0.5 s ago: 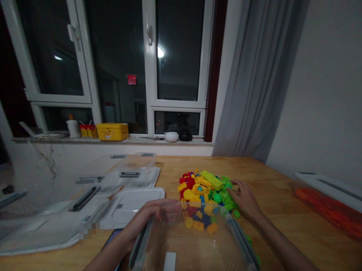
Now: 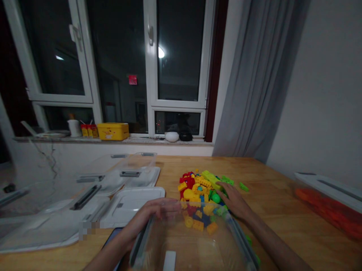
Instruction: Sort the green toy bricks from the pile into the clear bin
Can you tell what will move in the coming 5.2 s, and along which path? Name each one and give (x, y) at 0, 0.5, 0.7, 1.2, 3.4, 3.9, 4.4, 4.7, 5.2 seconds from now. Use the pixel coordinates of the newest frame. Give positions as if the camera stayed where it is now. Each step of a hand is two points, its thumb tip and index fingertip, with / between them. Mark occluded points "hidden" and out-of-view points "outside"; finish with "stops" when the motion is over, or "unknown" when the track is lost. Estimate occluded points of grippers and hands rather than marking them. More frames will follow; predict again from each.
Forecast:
large lime arch brick: (212, 179) (220, 180) (223, 180) (205, 211) (201, 260) stops
green studded brick: hidden hidden hidden hidden (226, 191) (216, 224) (215, 221) (212, 247) (212, 247)
right hand: (219, 192)/(216, 184) (229, 183)/(232, 178) (236, 180)/(236, 176) (224, 196)/(219, 189) (231, 188)/(230, 190) (222, 219)/(221, 213) (216, 221)/(215, 215) (219, 201)/(217, 199) (226, 195)/(225, 196)

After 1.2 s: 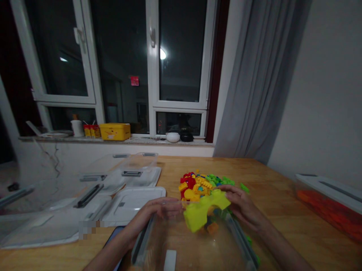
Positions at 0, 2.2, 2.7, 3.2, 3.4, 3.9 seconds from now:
large lime arch brick: (206, 209) (201, 256) stops
green studded brick: hidden (226, 190) (216, 221) (215, 218) (212, 242) (212, 242)
right hand: (224, 195)/(219, 189) (231, 188)/(231, 190) (223, 217)/(221, 213) (217, 220)/(216, 214) (219, 200)/(217, 198) (226, 195)/(226, 196)

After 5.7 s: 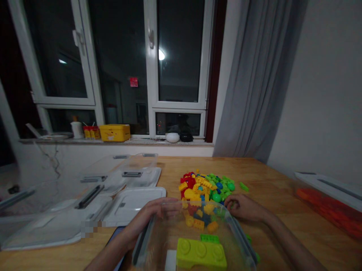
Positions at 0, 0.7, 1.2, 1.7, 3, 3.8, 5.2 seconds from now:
long green brick: (228, 203) (225, 200) (220, 219) (219, 226) (206, 239) stops
right hand: (233, 212)/(225, 209) (225, 192)/(222, 191) (219, 207)/(218, 203) (218, 221)/(214, 213) (231, 195)/(229, 195) (235, 194)/(232, 191) (231, 192)/(230, 189)

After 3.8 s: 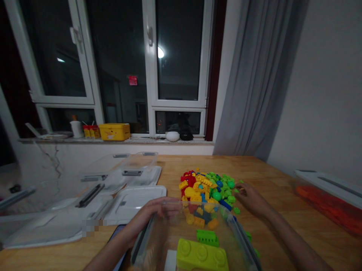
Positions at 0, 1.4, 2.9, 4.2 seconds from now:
small green brick: (238, 189) (234, 188) (221, 245) (221, 245)
right hand: (236, 192)/(232, 189) (232, 190)/(230, 187) (234, 196)/(232, 198) (230, 191)/(230, 189)

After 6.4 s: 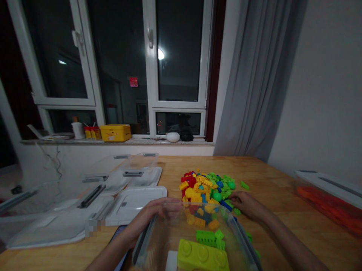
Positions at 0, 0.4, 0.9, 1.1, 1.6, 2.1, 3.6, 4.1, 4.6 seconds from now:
tiny green brick: hidden hidden hidden hidden hidden (230, 202) (181, 238) stops
right hand: (235, 203)/(229, 203) (235, 203)/(233, 204) (236, 203)/(231, 203) (234, 203)/(233, 204) (234, 204)/(233, 204) (235, 205)/(230, 204) (220, 206)/(216, 200) (242, 192)/(242, 196) (239, 198)/(242, 203)

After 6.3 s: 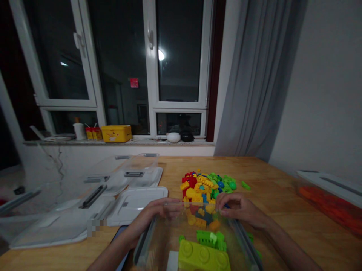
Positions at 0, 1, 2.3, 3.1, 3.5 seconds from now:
right hand: (222, 215)/(220, 212) (249, 193)/(246, 190) (247, 193)/(245, 188) (248, 189)/(248, 182) (247, 192)/(244, 187)

